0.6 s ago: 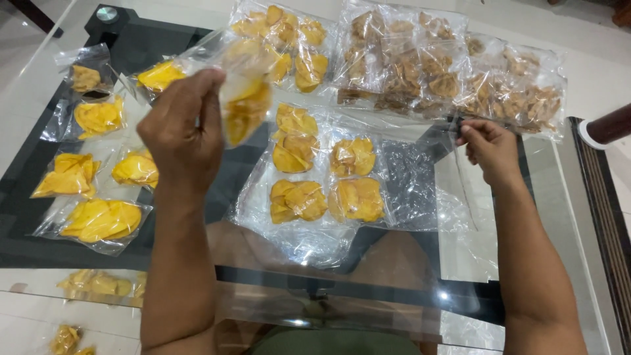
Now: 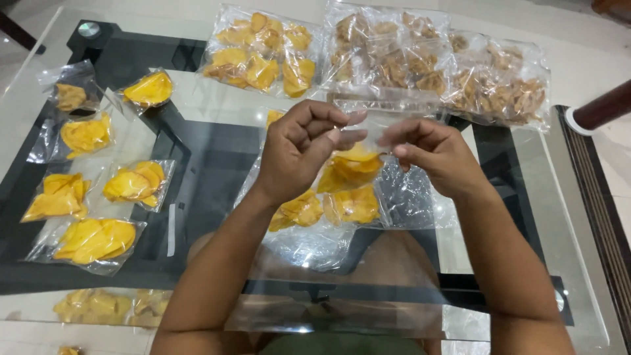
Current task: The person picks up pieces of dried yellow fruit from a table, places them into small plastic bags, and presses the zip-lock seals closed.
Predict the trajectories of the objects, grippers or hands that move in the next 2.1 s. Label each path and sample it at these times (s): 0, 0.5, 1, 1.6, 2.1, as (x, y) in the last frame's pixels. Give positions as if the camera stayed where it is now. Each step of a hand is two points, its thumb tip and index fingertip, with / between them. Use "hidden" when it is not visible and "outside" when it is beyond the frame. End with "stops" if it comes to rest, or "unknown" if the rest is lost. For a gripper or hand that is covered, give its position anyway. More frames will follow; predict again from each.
small clear bag of yellow dried fruit: (352, 162) (364, 149) (342, 140) (346, 143) (346, 144)
left hand: (337, 132)/(345, 124) (354, 132)/(342, 98) (332, 168)/(336, 158) (349, 200)/(352, 191) (347, 199)/(351, 194)
right hand: (395, 151)/(388, 137) (393, 142)/(390, 140) (379, 174)/(374, 147) (359, 204)/(368, 179) (375, 201)/(373, 198)

